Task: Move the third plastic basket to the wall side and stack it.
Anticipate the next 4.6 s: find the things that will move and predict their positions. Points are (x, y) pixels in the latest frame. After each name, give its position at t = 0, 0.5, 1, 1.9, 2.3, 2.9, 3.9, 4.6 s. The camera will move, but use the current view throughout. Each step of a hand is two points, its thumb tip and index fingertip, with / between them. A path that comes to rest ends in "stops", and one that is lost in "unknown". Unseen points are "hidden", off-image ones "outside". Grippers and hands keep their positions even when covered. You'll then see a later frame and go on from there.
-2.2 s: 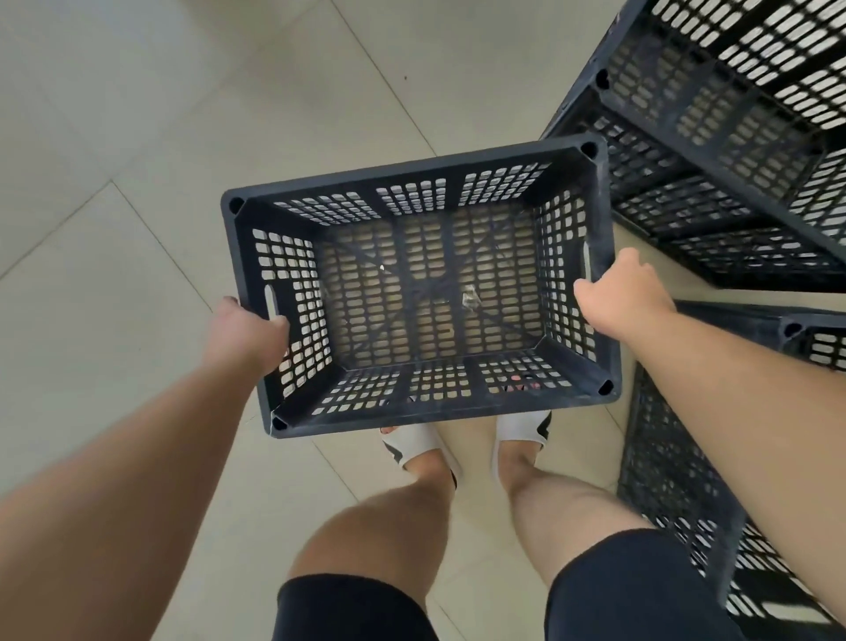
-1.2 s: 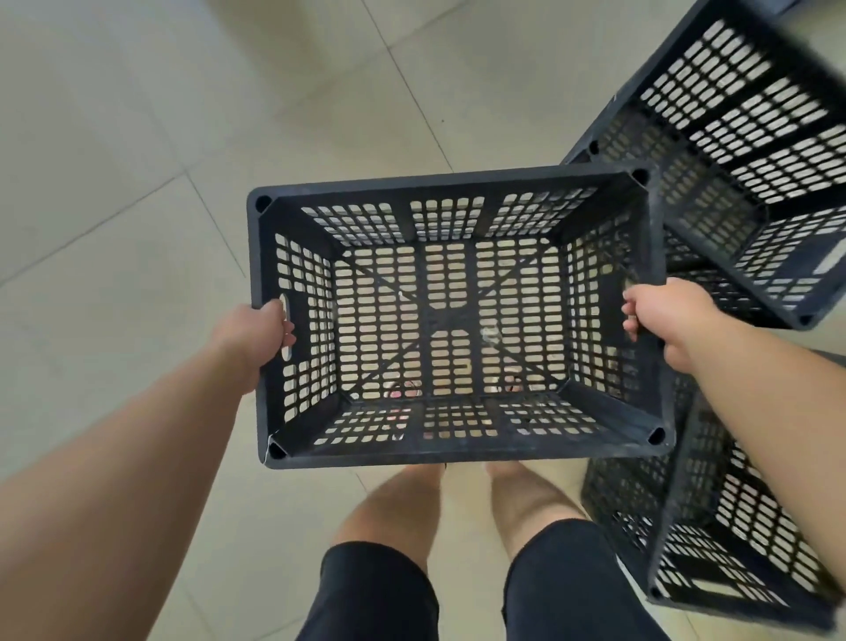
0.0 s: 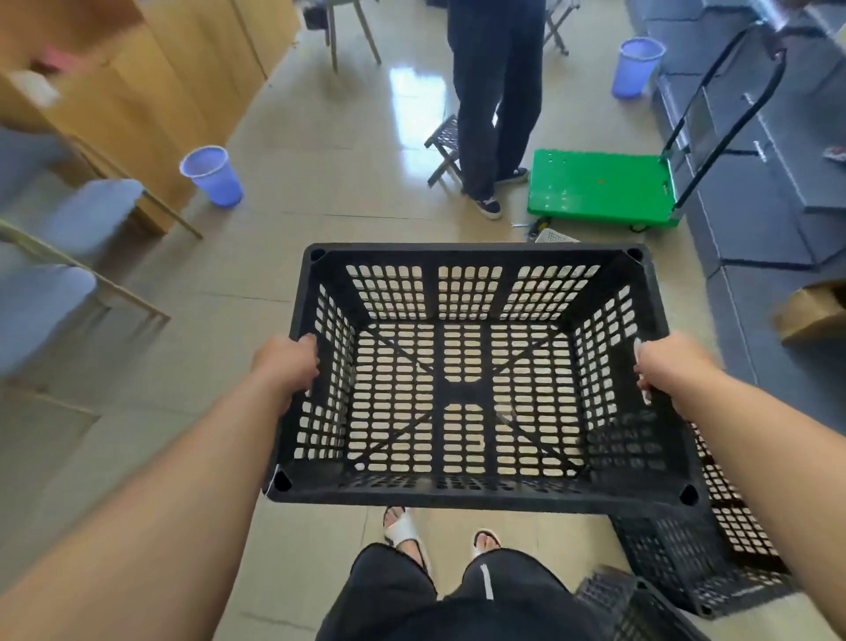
black plastic basket: (469, 377) (182, 501) outside outside outside outside outside outside
left hand: (308, 335)/(316, 361) outside/(11, 562) outside outside outside outside outside outside
right hand: (642, 364)/(639, 368) (387, 342)/(382, 355) (61, 428)/(85, 426) outside outside outside outside outside

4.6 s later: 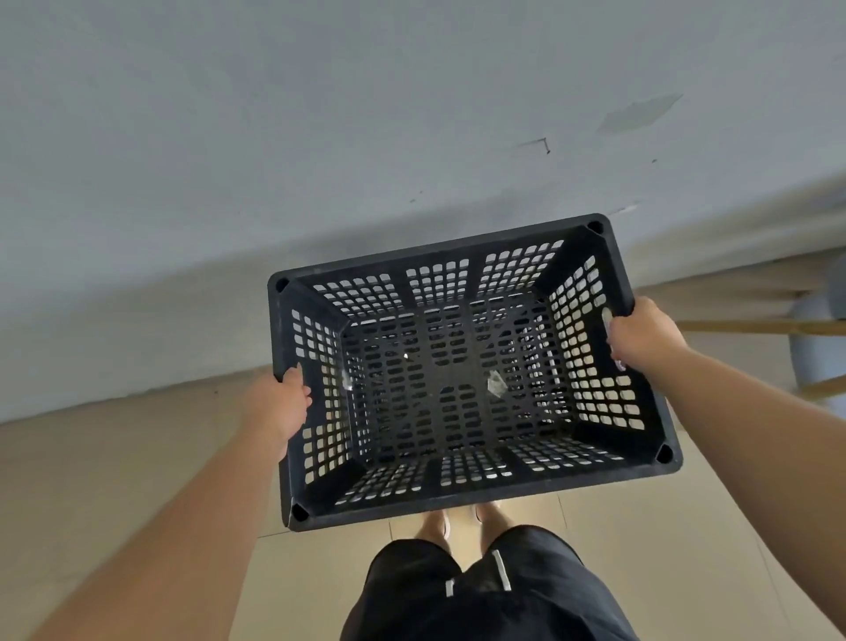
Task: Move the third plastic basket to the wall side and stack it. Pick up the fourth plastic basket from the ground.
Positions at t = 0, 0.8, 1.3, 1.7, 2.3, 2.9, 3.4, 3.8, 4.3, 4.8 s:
black plastic basket: (460, 373) (465, 380) (467, 383) (470, 385) (475, 391) (473, 431) (473, 431) (473, 431) hidden hidden
left hand: (293, 371)/(300, 382) (297, 384)/(303, 398) (295, 384)/(307, 409) (303, 397)/(306, 406) (300, 390)/(300, 391) (374, 386)/(351, 335) (535, 437)/(539, 380) outside outside unknown
right hand: (614, 317)/(620, 320) (619, 350)/(636, 331) (622, 350)/(637, 331) (614, 330)/(631, 323) (616, 330)/(630, 326) (621, 357)/(641, 311) (683, 551)/(722, 512) outside outside unknown

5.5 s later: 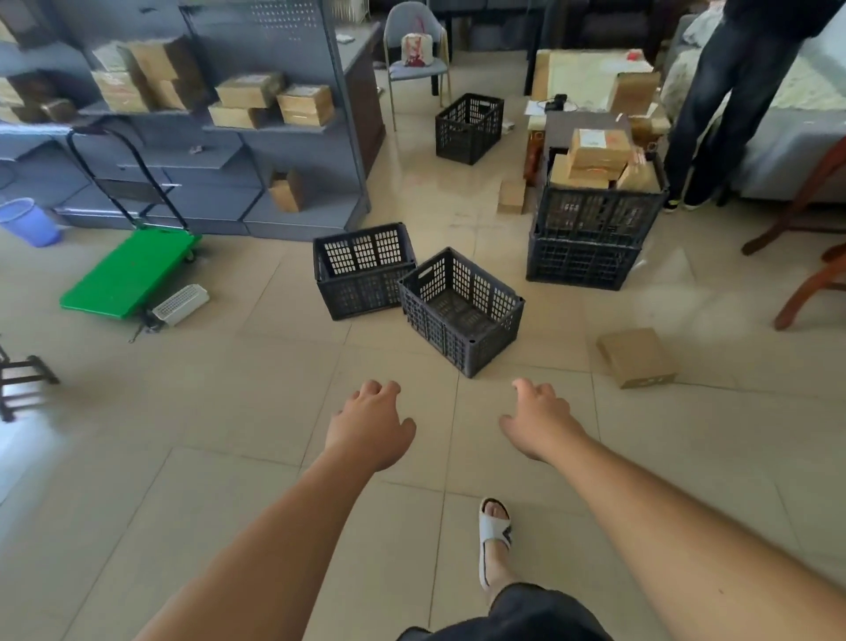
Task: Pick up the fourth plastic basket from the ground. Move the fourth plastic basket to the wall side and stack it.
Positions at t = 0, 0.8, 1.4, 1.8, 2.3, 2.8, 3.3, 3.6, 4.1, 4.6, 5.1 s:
black plastic basket with chipped rim: (460, 309) (460, 309) (460, 309) (460, 309) (460, 309) (460, 309) (460, 308) (459, 312) (464, 295) (483, 250) (497, 242)
left hand: (408, 415)/(397, 383) (367, 227)/(359, 221) (395, 181)/(397, 182) (409, 172)/(409, 174) (426, 207)/(425, 214) (428, 253)/(426, 254) (436, 261)/(430, 263) (429, 267)/(430, 269) (441, 237)/(438, 243) (469, 175)/(462, 180) (505, 146)/(504, 155)
right hand: (506, 413)/(516, 387) (446, 232)/(459, 224) (468, 210)/(485, 211) (482, 210)/(498, 216) (468, 228)/(480, 238) (477, 284)/(486, 292) (493, 309)/(505, 316) (498, 315)/(506, 323) (507, 301)/(511, 308) (525, 249)/(529, 260) (499, 244)/(504, 260)

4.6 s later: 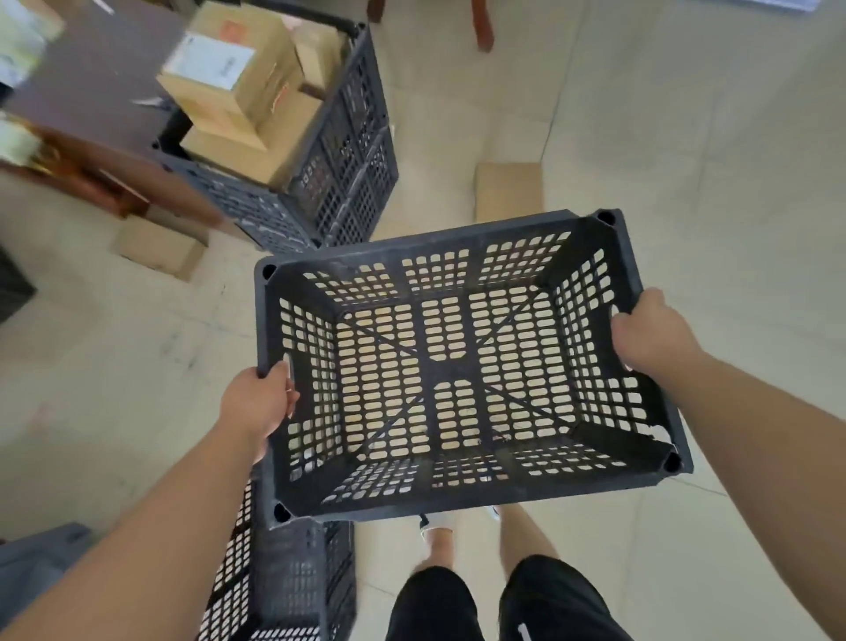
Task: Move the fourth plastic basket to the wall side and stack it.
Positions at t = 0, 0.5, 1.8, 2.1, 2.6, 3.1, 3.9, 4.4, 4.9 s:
black plastic basket with chipped rim: (460, 370) (657, 385) outside outside hidden hidden hidden hidden hidden
left hand: (279, 362)/(290, 383) (426, 268)/(419, 278) outside outside unknown
right hand: (627, 312)/(639, 311) outside unknown

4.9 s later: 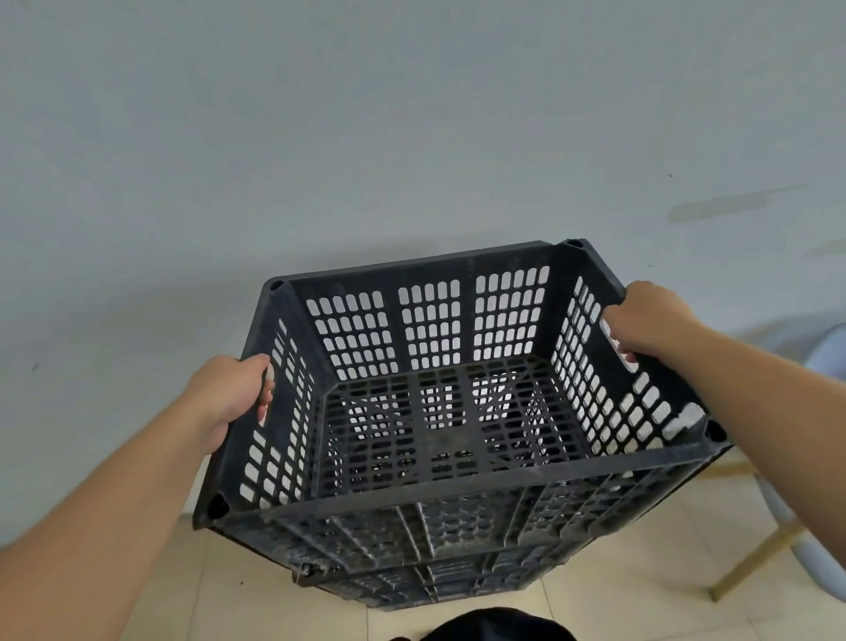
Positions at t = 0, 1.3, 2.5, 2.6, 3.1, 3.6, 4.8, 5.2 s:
black plastic basket with chipped rim: (452, 403) (454, 394) (448, 419) (443, 422) (433, 431) (438, 425) (438, 442) (424, 447)
left hand: (264, 363)/(273, 389) (263, 373)/(271, 392) (247, 374)/(258, 381) (246, 378)/(258, 379) (245, 422)/(252, 420) (249, 417)/(248, 410) (249, 418)/(233, 396) (371, 382)/(371, 346)
right hand: (621, 318)/(618, 337) (612, 334)/(604, 348) (623, 344)/(631, 319) (634, 361)/(638, 333) (651, 376)/(645, 352) (639, 371)/(635, 351) (619, 346)/(643, 335) (740, 417)/(731, 409)

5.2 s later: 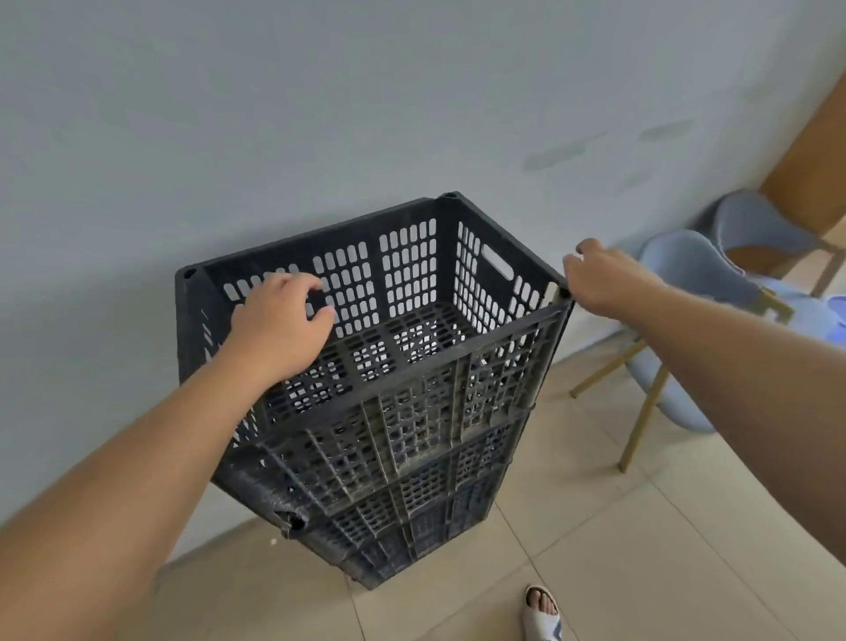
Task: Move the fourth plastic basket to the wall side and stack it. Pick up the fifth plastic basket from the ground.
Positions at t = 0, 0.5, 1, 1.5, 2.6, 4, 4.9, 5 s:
left hand: (330, 305)/(320, 283) (694, 359)/(674, 321) outside unknown
right hand: (588, 266)/(585, 268) outside unknown

